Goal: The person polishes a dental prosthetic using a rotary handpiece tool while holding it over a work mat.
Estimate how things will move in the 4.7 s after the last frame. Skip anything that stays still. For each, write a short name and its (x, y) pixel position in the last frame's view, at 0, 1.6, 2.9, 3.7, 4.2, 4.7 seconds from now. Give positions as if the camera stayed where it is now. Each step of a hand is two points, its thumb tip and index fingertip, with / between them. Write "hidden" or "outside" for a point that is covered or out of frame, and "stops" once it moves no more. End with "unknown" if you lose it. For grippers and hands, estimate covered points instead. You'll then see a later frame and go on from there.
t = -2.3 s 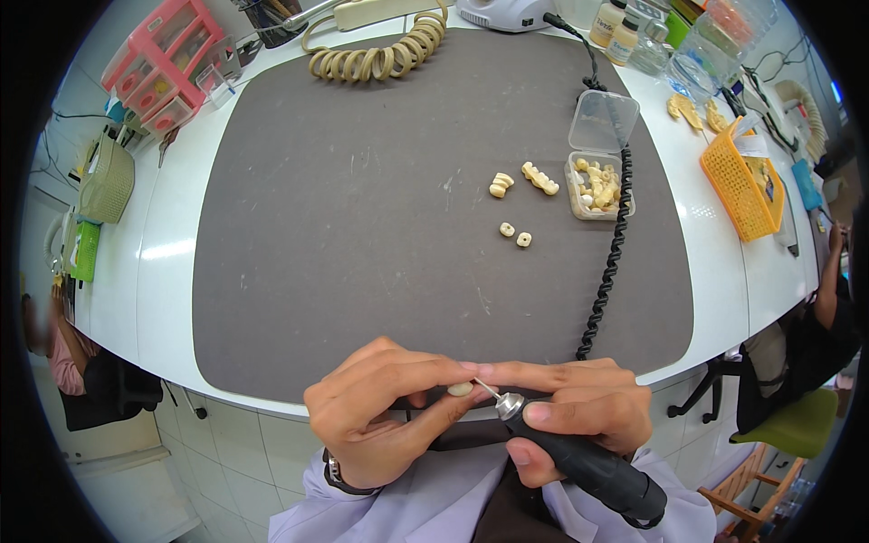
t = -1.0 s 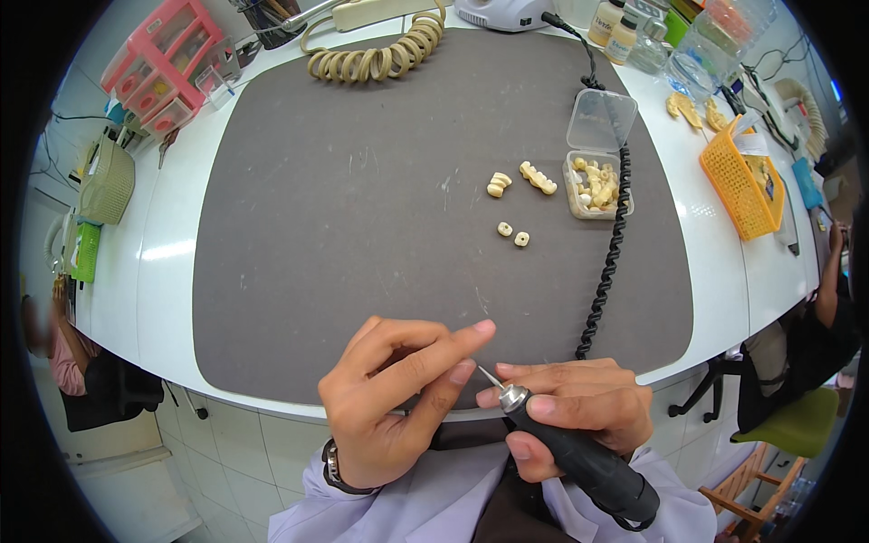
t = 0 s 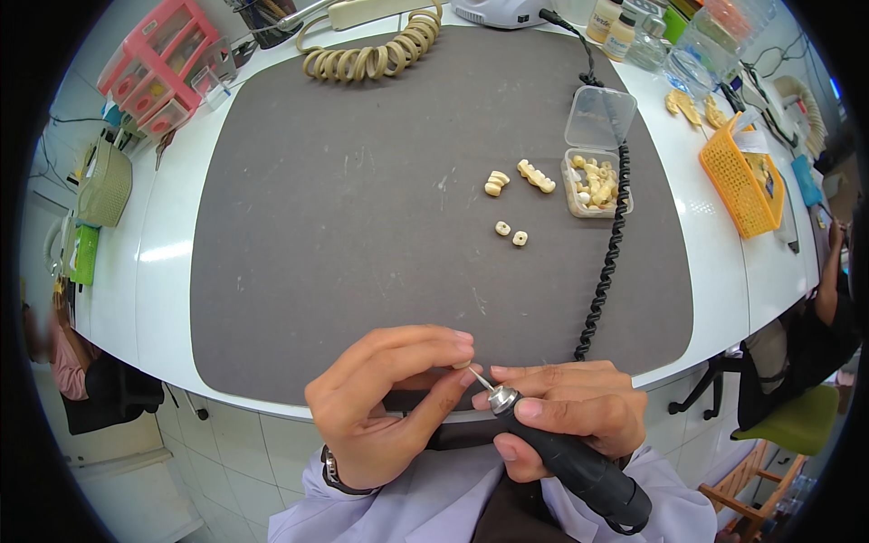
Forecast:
left hand: (464, 370)/(458, 340) (463, 379)/(433, 347) (464, 382)/(435, 362) (462, 382)/(429, 365) (465, 384)/(433, 367) (464, 382)/(447, 371)

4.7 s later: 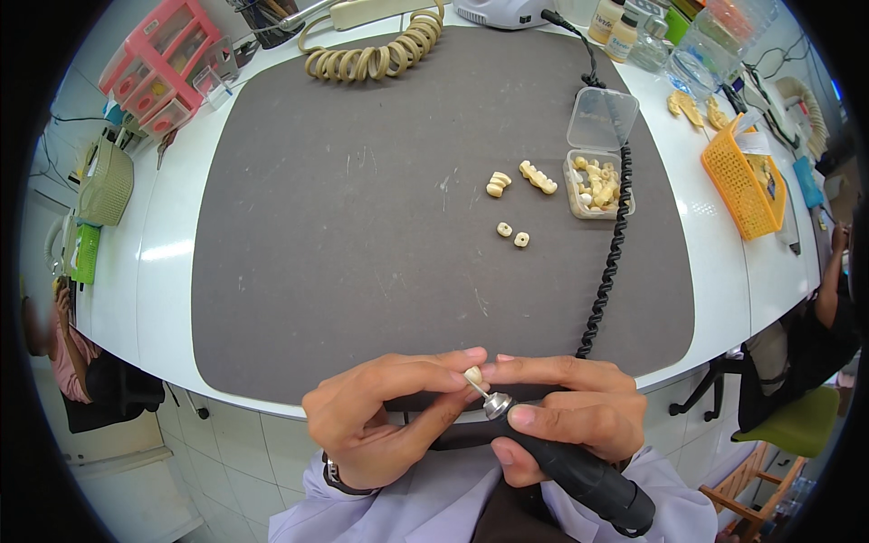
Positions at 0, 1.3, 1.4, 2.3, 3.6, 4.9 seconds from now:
left hand: (465, 383)/(449, 372) (468, 384)/(451, 366) (470, 384)/(451, 367) (471, 385)/(451, 365) (476, 385)/(463, 359) (473, 386)/(434, 360)

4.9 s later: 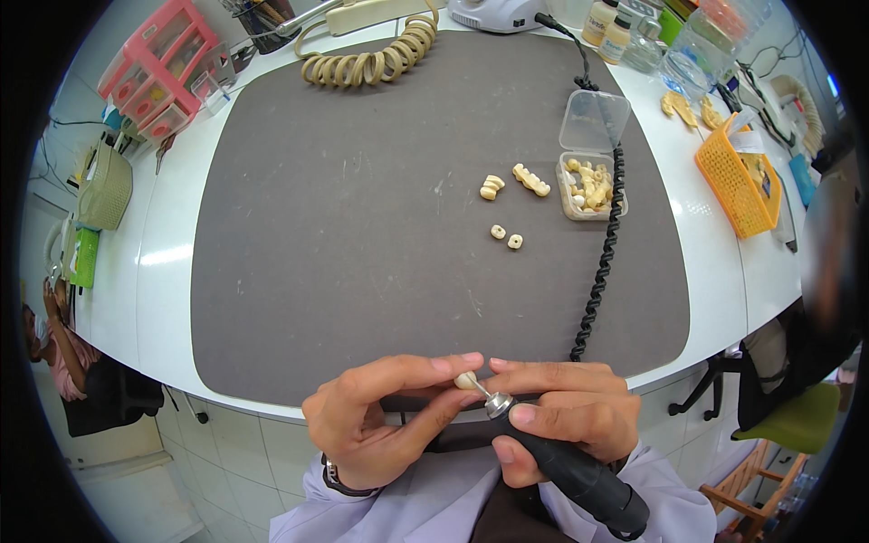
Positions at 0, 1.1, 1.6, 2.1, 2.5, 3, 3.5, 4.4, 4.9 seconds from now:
black rotary handpiece: (568, 464) (567, 468) (569, 468) (570, 464) (588, 458) (587, 461) (588, 456) (570, 463) (568, 464)
right hand: (488, 434)/(511, 411) (488, 440)/(511, 416) (489, 440)/(512, 416) (489, 437)/(510, 409) (512, 441)/(554, 404) (518, 448)/(547, 409) (516, 440)/(554, 398) (492, 439)/(513, 420) (488, 436)/(508, 424)

